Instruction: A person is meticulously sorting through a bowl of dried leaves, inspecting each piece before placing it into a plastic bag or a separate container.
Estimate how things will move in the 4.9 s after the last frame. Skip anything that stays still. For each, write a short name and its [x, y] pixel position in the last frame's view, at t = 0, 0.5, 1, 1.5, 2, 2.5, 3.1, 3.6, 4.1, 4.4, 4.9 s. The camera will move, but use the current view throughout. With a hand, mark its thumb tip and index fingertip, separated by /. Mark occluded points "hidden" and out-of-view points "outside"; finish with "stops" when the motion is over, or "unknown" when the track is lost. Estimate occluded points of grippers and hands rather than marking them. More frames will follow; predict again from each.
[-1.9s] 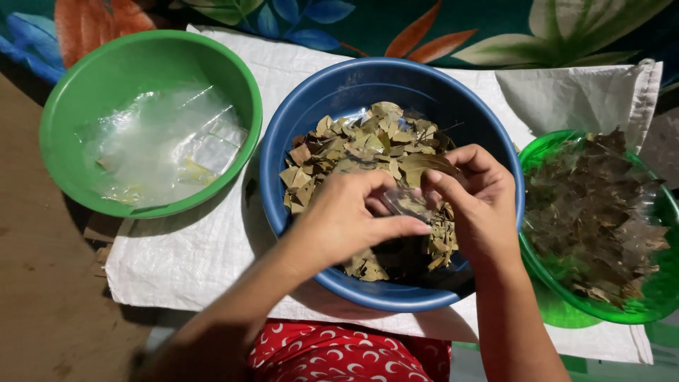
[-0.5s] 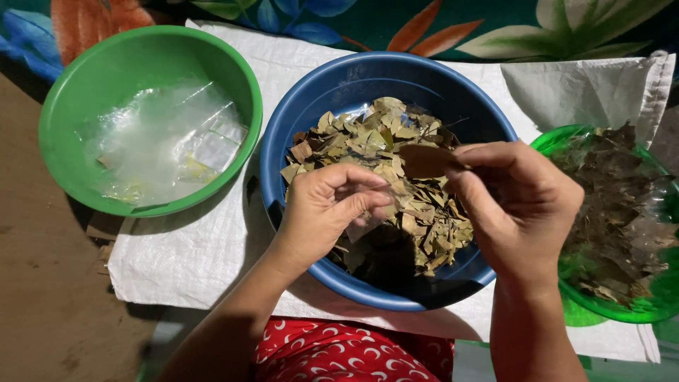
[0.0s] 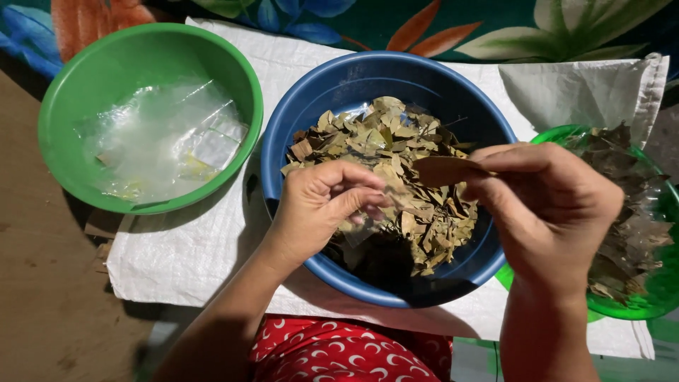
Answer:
small clear plastic bag: [369, 215] [376, 216] [370, 208] [365, 203] [365, 201] [377, 193] [362, 156] [359, 175] [367, 184] stops
long brown dried leaf: [446, 170] [420, 168] [415, 163] [403, 175] [384, 195] [379, 189] [360, 165] [354, 184] [360, 191] [366, 196] hidden
dried leaf piece: hidden hidden hidden hidden hidden hidden hidden [428, 139] [396, 172] [389, 170] [379, 177]
left hand: [379, 199]/[384, 186] [379, 208]/[384, 189] [380, 209]/[368, 196] [376, 206]/[360, 179] [387, 206]/[375, 185] [398, 183]/[380, 175] [355, 163]/[346, 122] [352, 158]/[350, 159] [360, 169]/[364, 165] [372, 176]/[364, 162] [376, 180]/[373, 167]
right hand: [463, 178]/[483, 164] [440, 172]/[448, 163] [438, 164]/[447, 154] [423, 180]/[433, 177] [401, 201]/[405, 199] [398, 190]/[399, 189] [399, 181]/[390, 175] [440, 151]/[436, 138] [415, 177]/[403, 161] [404, 168]/[402, 148] [388, 170]/[394, 167]

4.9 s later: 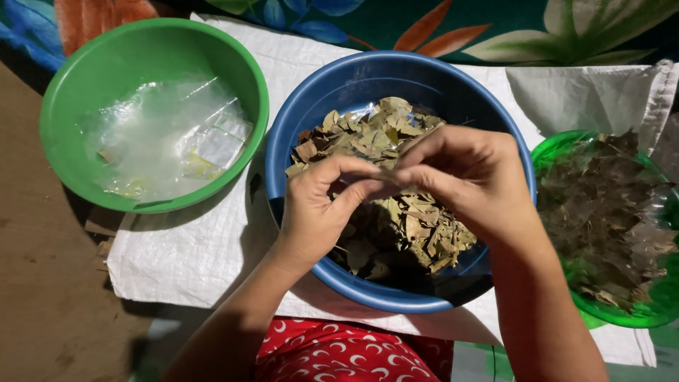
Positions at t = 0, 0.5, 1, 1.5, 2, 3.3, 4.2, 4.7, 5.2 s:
small clear plastic bag: [378, 189] [344, 142] [346, 149] [354, 159] [371, 177] [386, 185] [376, 192] [384, 181] [383, 195]
dried leaf piece: [386, 183] [347, 148] [349, 154] [358, 166] hidden hidden hidden hidden hidden
olive dried leaf pieces: hidden hidden hidden [413, 191] [447, 146] [416, 167] [386, 185] [410, 173] [403, 191]
left hand: [383, 185]/[380, 172] [339, 151]/[338, 152] [342, 152]/[338, 149] [350, 156]/[351, 158] [359, 167]/[362, 176] [377, 179]/[384, 168] [393, 200]/[388, 164] [383, 194]/[384, 139] [397, 215]/[400, 153]
right hand: [397, 176]/[402, 173] [393, 142]/[386, 135] [394, 226]/[368, 213] [414, 204]/[412, 202] [448, 141]/[458, 123] [437, 174]/[440, 168] [394, 187]/[413, 185] [423, 177]/[420, 141] [406, 202]/[428, 192]

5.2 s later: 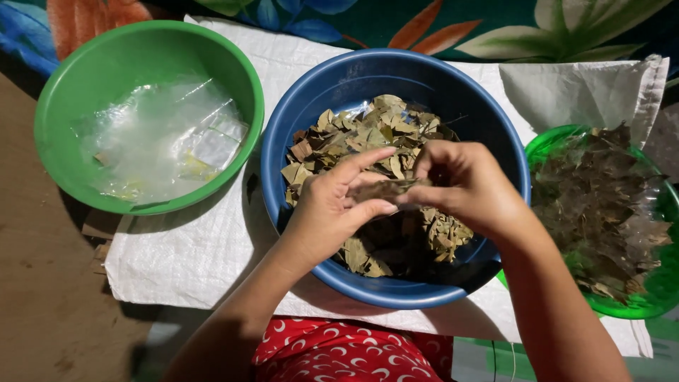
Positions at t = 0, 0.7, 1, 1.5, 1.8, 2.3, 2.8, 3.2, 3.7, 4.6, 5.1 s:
olive dried leaf pieces: [397, 189] [408, 178] [409, 178] [397, 180] [401, 174] [402, 185] [406, 179] [397, 185] [391, 191] [373, 201] [363, 193]
left hand: [391, 213]/[392, 150] [378, 193]/[387, 145] [378, 189]/[386, 140] [384, 195]/[390, 148] [377, 189]/[387, 146] [384, 197]/[388, 140] [381, 198]/[393, 143] [387, 201]/[401, 145] [397, 213]/[395, 142] [405, 215]/[384, 126] [376, 178]/[393, 168]
right hand: [400, 199]/[421, 189] [428, 177]/[419, 159] [423, 180]/[418, 170] [414, 180]/[413, 171] [431, 172]/[433, 168] [420, 179]/[421, 179] [420, 169]/[423, 165] [414, 181]/[410, 177] [408, 189]/[410, 185] [382, 210]/[387, 209] [420, 159]/[422, 162]

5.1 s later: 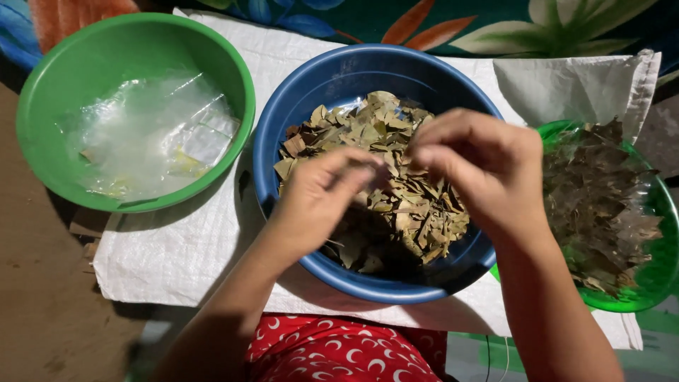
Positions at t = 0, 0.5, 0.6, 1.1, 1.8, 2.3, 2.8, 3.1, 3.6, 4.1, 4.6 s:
small clear plastic bag: [366, 180] [349, 184] [350, 187] [359, 185] [354, 194] [357, 203] [354, 204] [359, 213] [360, 215] [360, 214] [356, 219]
small tan dried leaf piece: hidden hidden hidden [422, 182] [420, 178] [373, 174] [376, 190] [370, 208] [372, 212] [363, 213] hidden
left hand: [369, 173]/[387, 163] [362, 198]/[381, 167] [361, 196]/[379, 172] [363, 196]/[391, 177] [375, 207]/[371, 218] [375, 206]/[360, 251] [377, 213]/[379, 252] [382, 224]/[381, 246] [381, 229]/[380, 252] [385, 233]/[368, 246] [384, 230]/[376, 241]
right hand: [414, 154]/[416, 156] [356, 208]/[366, 214] [361, 211]/[359, 204] [430, 172]/[435, 174] [439, 184]/[442, 173] [390, 176]/[389, 158] [391, 189]/[383, 174] [386, 210]/[379, 212] [395, 205]/[390, 212] [375, 207]/[357, 210] [376, 212]/[350, 214]

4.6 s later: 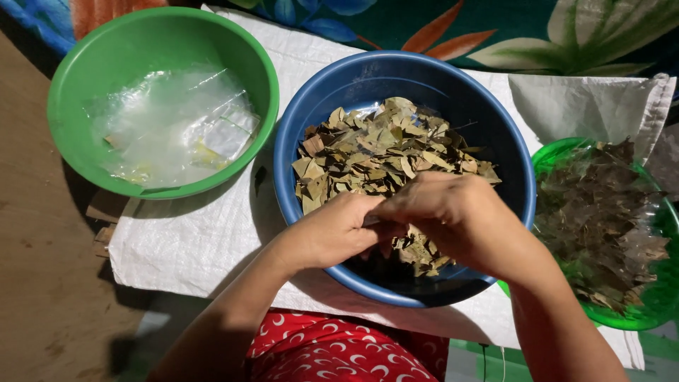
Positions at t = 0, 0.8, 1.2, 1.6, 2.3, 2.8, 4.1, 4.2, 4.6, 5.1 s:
small clear plastic bag: [377, 220] [372, 219] [374, 219] [384, 218] [577, 248] [574, 242] hidden hidden hidden hidden
left hand: [402, 233]/[393, 243] [387, 244]/[378, 239] [387, 245]/[382, 251] [403, 240]/[415, 190] [377, 218]/[380, 195] [374, 217]/[378, 197] [377, 219]/[381, 200] [376, 217]/[379, 198] [353, 197]/[362, 182] [361, 198]/[365, 184]
right hand: [400, 214]/[373, 214] [381, 230]/[373, 216] [381, 234]/[375, 226] [408, 222]/[403, 226] [552, 240]/[571, 244] [568, 243]/[562, 236] [570, 268]/[566, 253] [583, 252]/[580, 237] [432, 210]/[429, 177] [426, 218]/[414, 205]

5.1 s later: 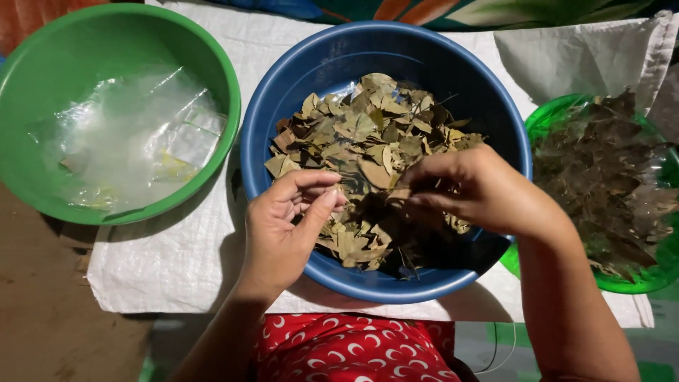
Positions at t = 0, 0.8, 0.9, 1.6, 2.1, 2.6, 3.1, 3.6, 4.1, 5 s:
dark dried leaf pieces: hidden [418, 198] [418, 194] [427, 204] [425, 205] [463, 167] [429, 124] [419, 126] [408, 147] [388, 157]
small clear plastic bag: hidden hidden hidden hidden [152, 96] [300, 106] [387, 154] [395, 158] [389, 163] [384, 163]
left hand: [336, 196]/[339, 179] [340, 198]/[343, 181] [339, 201]/[342, 182] [181, 87]/[178, 68] [167, 86]/[157, 80] [300, 117]/[298, 113] [374, 155]/[369, 149] [375, 160]/[380, 157] [389, 149]/[386, 148] [370, 154]/[373, 147]
right hand: [412, 206]/[398, 193] [422, 208]/[412, 200] [430, 198]/[425, 192] [438, 209]/[432, 203] [432, 212]/[427, 206] [468, 177]/[474, 163] [433, 124]/[446, 107] [421, 130]/[434, 115] [428, 152]/[411, 131] [411, 164]/[407, 152]

